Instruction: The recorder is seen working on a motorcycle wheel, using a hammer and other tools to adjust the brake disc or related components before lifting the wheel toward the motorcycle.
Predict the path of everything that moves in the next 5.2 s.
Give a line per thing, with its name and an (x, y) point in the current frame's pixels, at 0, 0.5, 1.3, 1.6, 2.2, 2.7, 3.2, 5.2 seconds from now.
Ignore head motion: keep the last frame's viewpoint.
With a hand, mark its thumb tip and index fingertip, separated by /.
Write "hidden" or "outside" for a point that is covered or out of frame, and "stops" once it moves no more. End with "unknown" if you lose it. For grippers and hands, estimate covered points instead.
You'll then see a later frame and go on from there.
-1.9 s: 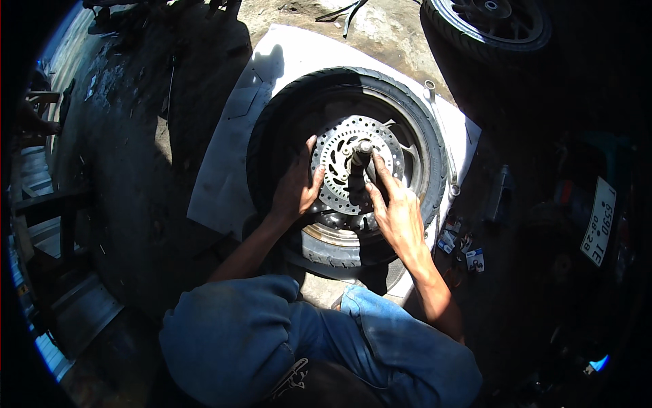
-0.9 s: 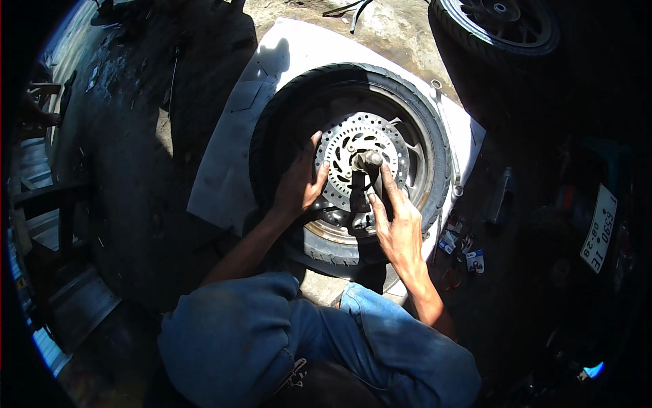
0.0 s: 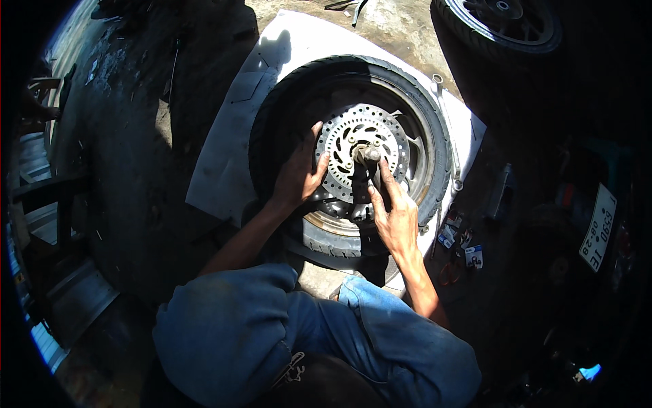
motorcycle wheel with brake disc: (351, 158) (351, 158) (351, 158) (362, 156) (363, 165) (522, 70) (527, 61) outside
hammer: (371, 160) (386, 158) (411, 262) hidden hidden hidden (421, 264) hidden
left hand: (327, 155)/(318, 122) (329, 156)/(319, 123) (272, 152)/(257, 127) (263, 148)/(243, 142) (260, 108)/(264, 110) outside outside (167, 116)/(157, 116)
right hand: (374, 190)/(384, 157) (383, 191)/(398, 157) (407, 272)/(425, 268) (438, 190)/(448, 186) (436, 180)/(440, 180) (553, 181)/(554, 174) (551, 143)/(559, 150) (326, 75)/(323, 62)

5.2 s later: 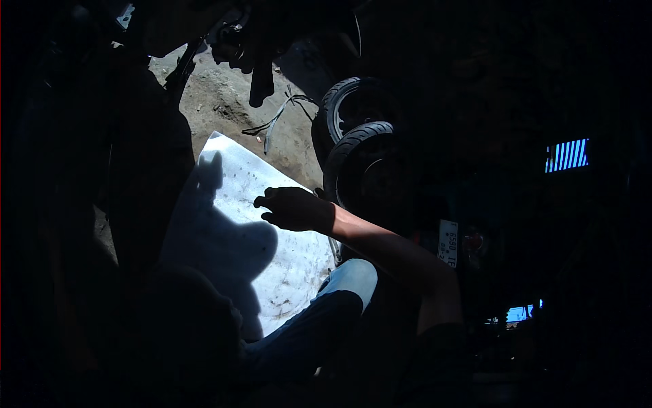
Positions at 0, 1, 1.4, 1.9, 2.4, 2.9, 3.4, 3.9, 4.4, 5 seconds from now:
long silver metal pipe: hidden hidden hidden hidden hidden hidden hidden hidden (58, 93) (258, 156)
thin L-shaped hex key: hidden hidden hidden hidden hidden hidden hidden hidden (103, 128) (299, 194)

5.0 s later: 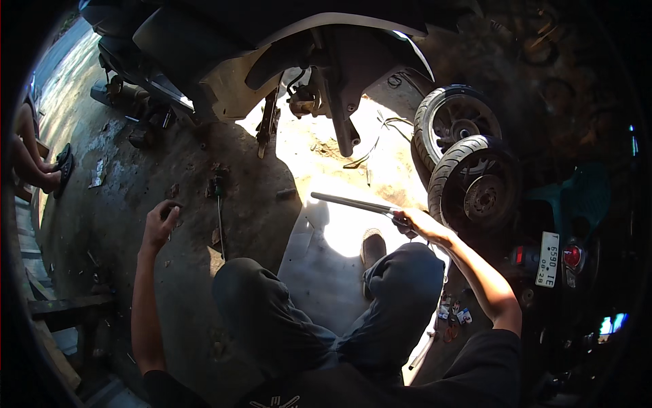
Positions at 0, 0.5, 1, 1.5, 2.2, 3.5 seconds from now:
long silver metal pipe: (357, 204) (377, 181) (358, 206) stops
thin L-shaped hex key: (405, 226) (397, 220) (392, 215) (388, 192) (372, 155) hidden
left hand: (176, 208)/(177, 206) (319, 125)/(307, 109) (298, 108)/(303, 103) (313, 105)/(318, 93) (354, 105)/(332, 89) (325, 108)/(320, 93)
right hand: (395, 212)/(399, 225) (406, 216)/(401, 220) (399, 211)/(397, 205) (387, 159)/(382, 159) (372, 130)/(364, 128) (344, 114)/(341, 132)

